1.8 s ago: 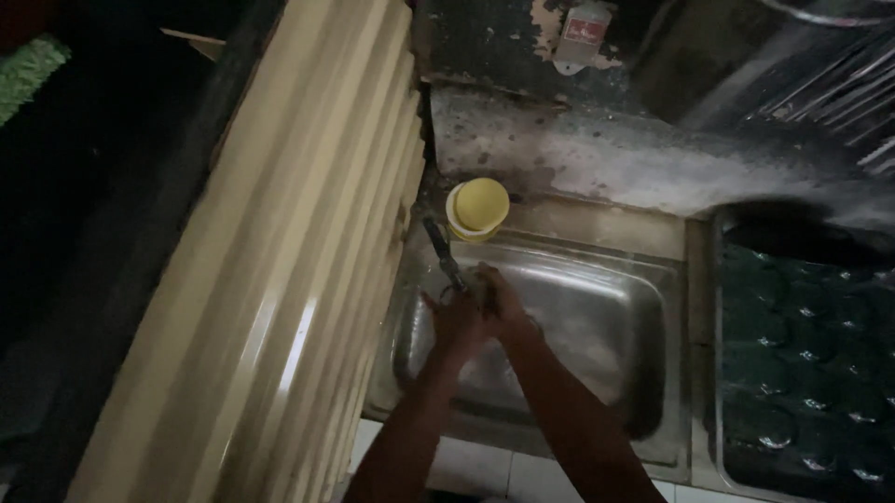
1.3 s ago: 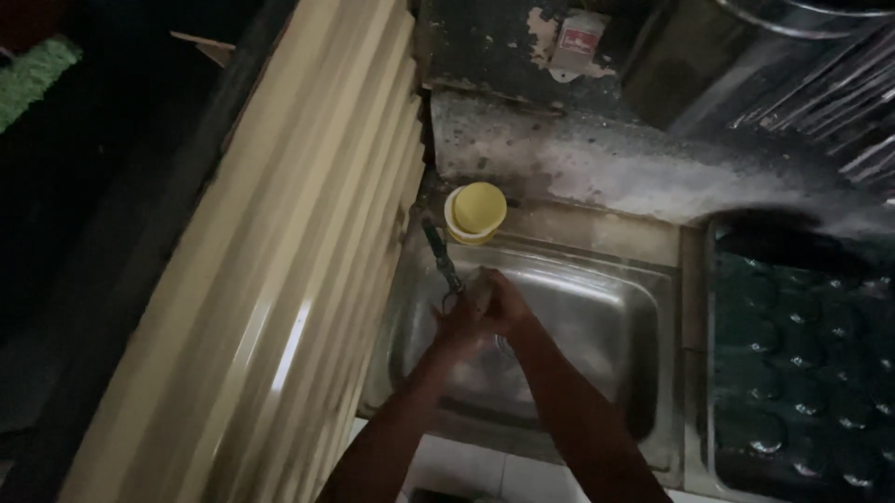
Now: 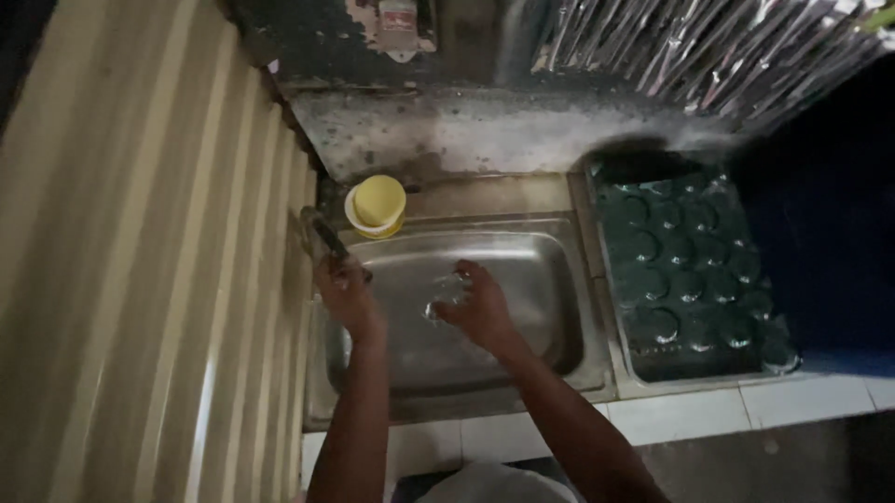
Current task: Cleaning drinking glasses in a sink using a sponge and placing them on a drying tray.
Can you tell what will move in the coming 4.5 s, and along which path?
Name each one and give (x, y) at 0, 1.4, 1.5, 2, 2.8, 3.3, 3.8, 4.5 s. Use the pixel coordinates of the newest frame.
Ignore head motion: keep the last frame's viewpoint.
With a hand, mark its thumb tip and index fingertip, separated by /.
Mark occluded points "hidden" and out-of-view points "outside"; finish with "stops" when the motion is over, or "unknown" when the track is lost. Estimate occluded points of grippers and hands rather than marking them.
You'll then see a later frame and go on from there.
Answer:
clear drinking glass: (447, 296) (499, 330) (513, 333) (585, 332) (627, 320) (646, 317) stops
dark metal tap with lever handle: (336, 249) (375, 237) stops
left hand: (345, 258)/(337, 250) (471, 307)/(484, 307) (490, 306)/(497, 311) (559, 310)/(562, 321) (602, 303)/(607, 309) (627, 298)/(631, 304) (621, 301)/(623, 307) (617, 302)/(620, 309)
right hand: (436, 309)/(462, 265) (496, 360)/(519, 297) (509, 367)/(530, 303) (586, 361)/(606, 305) (638, 338)/(648, 296) (657, 340)/(671, 292) (663, 342)/(678, 292) (660, 344)/(671, 298)

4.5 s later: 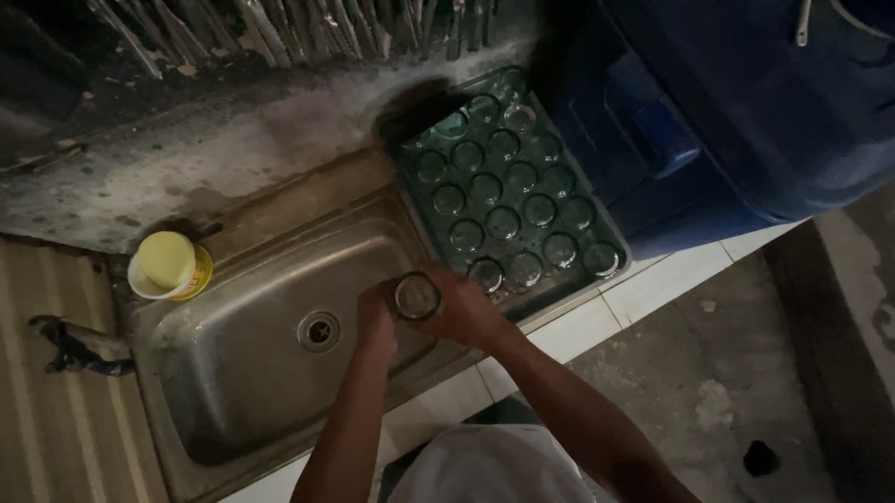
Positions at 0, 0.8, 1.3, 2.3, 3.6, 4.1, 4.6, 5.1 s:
clear drinking glass: (415, 296) (430, 281) (473, 252) (520, 244) (551, 314) (528, 332) (529, 330) (522, 306)
left hand: (398, 282)/(405, 286) (404, 266)/(420, 273) (452, 245)/(458, 238) (517, 260)/(507, 254) (488, 292)/(479, 254) (470, 282)/(488, 254) (467, 286)/(481, 253) (472, 281)/(484, 247)
right hand: (415, 326)/(412, 273) (424, 313)/(429, 255) (461, 280)/(485, 226) (511, 269)/(533, 222) (529, 323)/(561, 294) (503, 338)/(539, 305) (502, 338)/(531, 301) (513, 327)/(543, 279)

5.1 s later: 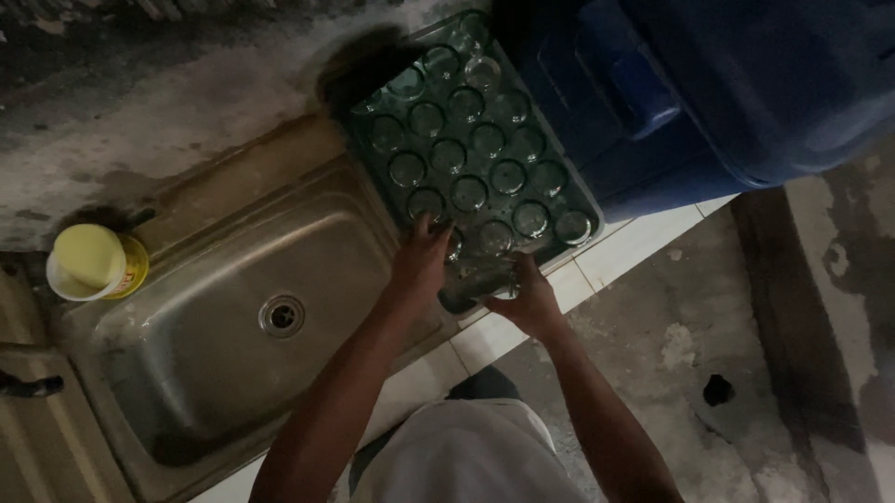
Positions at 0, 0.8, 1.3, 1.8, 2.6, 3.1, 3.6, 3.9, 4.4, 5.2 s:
clear drinking glass: (492, 279) (543, 280) (618, 258) (632, 240) (605, 230) (585, 218) (576, 215) (578, 219) (591, 227) (587, 229)
clear drinking glass: (572, 225) (572, 225) (582, 222) (578, 225) (525, 221) (489, 258) (472, 295) (469, 299) (471, 282) (431, 94)
left hand: (438, 255)/(449, 219) (463, 266)/(463, 229) (571, 224)/(593, 196) (577, 243)/(599, 190) (526, 253)/(516, 185) (493, 298)/(472, 229) (482, 328)/(458, 271) (480, 318)/(447, 274) (484, 307)/(450, 260) (459, 115)/(402, 84)
right hand: (483, 303)/(513, 250) (525, 295)/(563, 253) (601, 279)/(651, 244) (613, 263)/(660, 225) (588, 248)/(625, 201) (570, 232)/(571, 193) (555, 233)/(572, 191) (557, 236)/(560, 197) (563, 241)/(595, 196) (573, 234)/(587, 212)

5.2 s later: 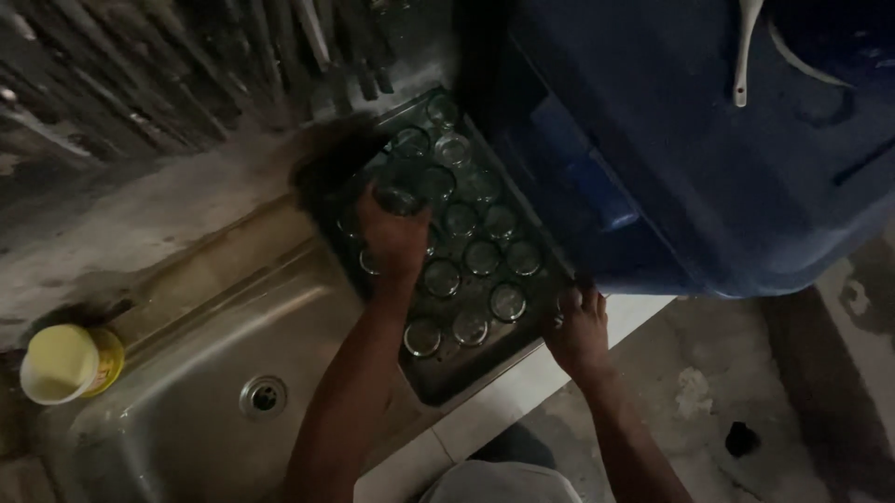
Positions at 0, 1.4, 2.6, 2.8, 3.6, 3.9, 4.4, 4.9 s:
clear drinking glass: (401, 189) (388, 172) (396, 174) (386, 175) (386, 165) stops
left hand: (430, 205)/(375, 178) (393, 200)/(368, 176) (393, 197)/(367, 171) (382, 199)/(357, 176) (380, 231)/(357, 192) (357, 294)/(333, 261) (255, 413)/(208, 396) outside
right hand: (549, 315)/(562, 293) (538, 321)/(558, 289) (545, 320)/(565, 288) (546, 317)/(564, 290) (548, 319)/(571, 285) (546, 314)/(570, 279) (418, 343)/(424, 295) (164, 493)/(144, 443)

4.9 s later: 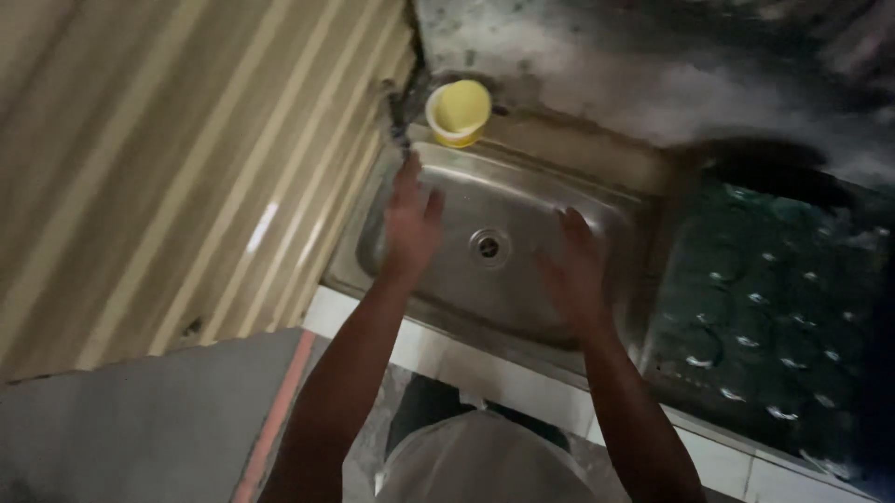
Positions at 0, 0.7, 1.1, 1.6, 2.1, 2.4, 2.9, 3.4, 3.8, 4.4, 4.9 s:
dark metal tap with lever handle: (397, 126) (395, 103) (399, 115) (390, 124) stops
left hand: (438, 194)/(411, 152) (403, 117)/(412, 94) (404, 105)/(397, 100) (407, 162)/(419, 163) (384, 292)/(338, 284) (369, 283)/(335, 276) (353, 292)/(310, 296) (360, 285)/(315, 288) (381, 170)/(372, 154) (333, 269)/(319, 264) (335, 319)/(303, 317)
right hand: (538, 254)/(564, 214) (432, 166)/(424, 167) (431, 165)/(422, 167) (433, 160)/(421, 165) (421, 150)/(399, 153) (346, 244)/(341, 262) (401, 159)/(384, 158) (412, 144)/(393, 141) (411, 148)/(396, 148) (345, 239)/(334, 253) (323, 302)/(329, 308)

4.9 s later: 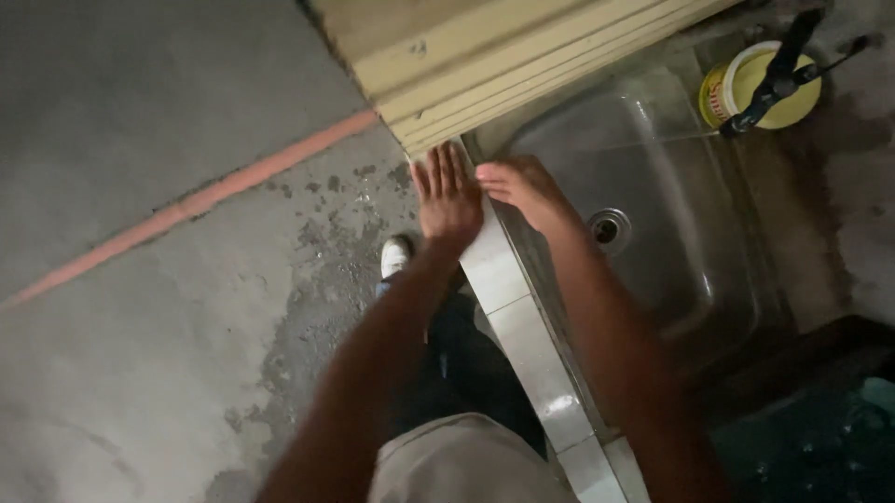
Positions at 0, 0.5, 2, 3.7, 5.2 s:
left hand: (475, 184)/(455, 148) (587, 204)/(586, 169) (556, 244)/(538, 196) (674, 161)/(675, 156) (599, 182)/(619, 162)
right hand: (492, 162)/(481, 169) (685, 152)/(674, 127) (585, 266)/(562, 275) (666, 175)/(661, 176) (694, 172)/(686, 154)

